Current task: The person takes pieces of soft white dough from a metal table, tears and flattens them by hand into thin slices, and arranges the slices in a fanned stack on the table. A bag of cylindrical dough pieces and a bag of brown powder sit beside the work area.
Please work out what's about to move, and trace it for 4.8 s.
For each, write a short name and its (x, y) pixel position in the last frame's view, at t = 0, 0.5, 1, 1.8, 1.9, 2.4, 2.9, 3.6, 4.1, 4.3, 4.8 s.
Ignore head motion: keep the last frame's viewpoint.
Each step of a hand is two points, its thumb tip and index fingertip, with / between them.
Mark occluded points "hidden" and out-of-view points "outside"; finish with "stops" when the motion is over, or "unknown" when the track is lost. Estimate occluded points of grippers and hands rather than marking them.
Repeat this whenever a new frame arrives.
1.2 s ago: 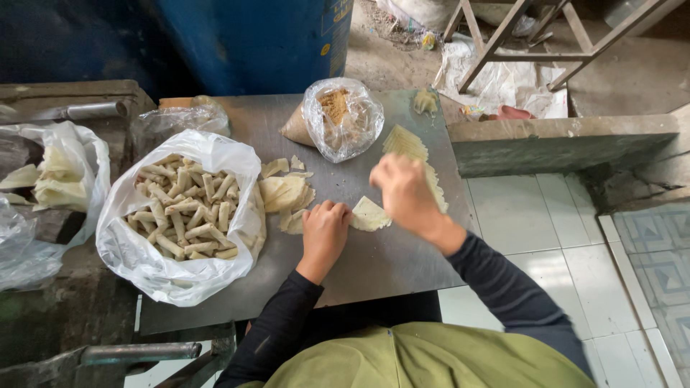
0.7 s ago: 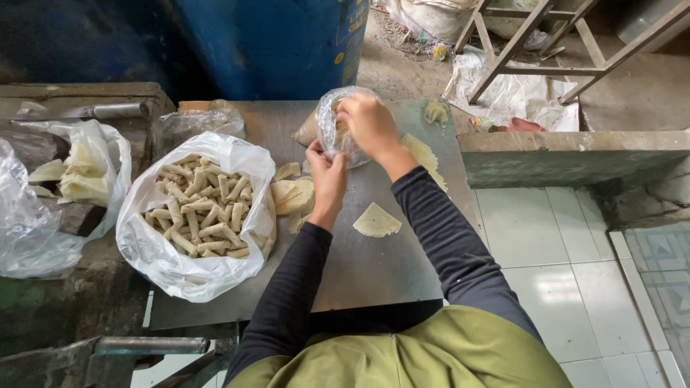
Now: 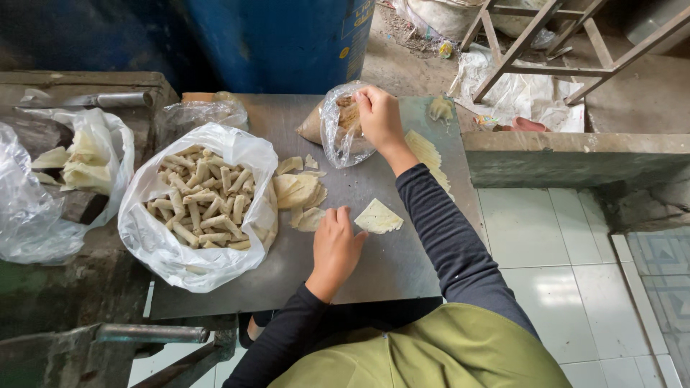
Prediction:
small spoon: hidden (384, 112) (408, 208) (394, 251) (398, 249) (400, 141) hidden hidden hidden hidden hidden
left hand: (364, 235)/(347, 210) (369, 231)/(363, 232) (371, 236)/(361, 225) (354, 245)/(353, 231) (355, 244)/(353, 230) (381, 251)/(365, 224) (366, 237)/(363, 223) (375, 243)/(370, 238) (366, 240)/(371, 236) (374, 247)/(373, 237) (370, 232)/(368, 231)
right hand: (358, 91)/(356, 94) (406, 102)/(396, 105) (444, 201)/(434, 202) (422, 260)/(408, 256) (428, 259)/(416, 255) (429, 147)/(415, 139) (395, 235)/(401, 224) (387, 246)/(378, 234) (386, 244)/(380, 236) (386, 237)/(381, 234) (377, 232)/(380, 225)

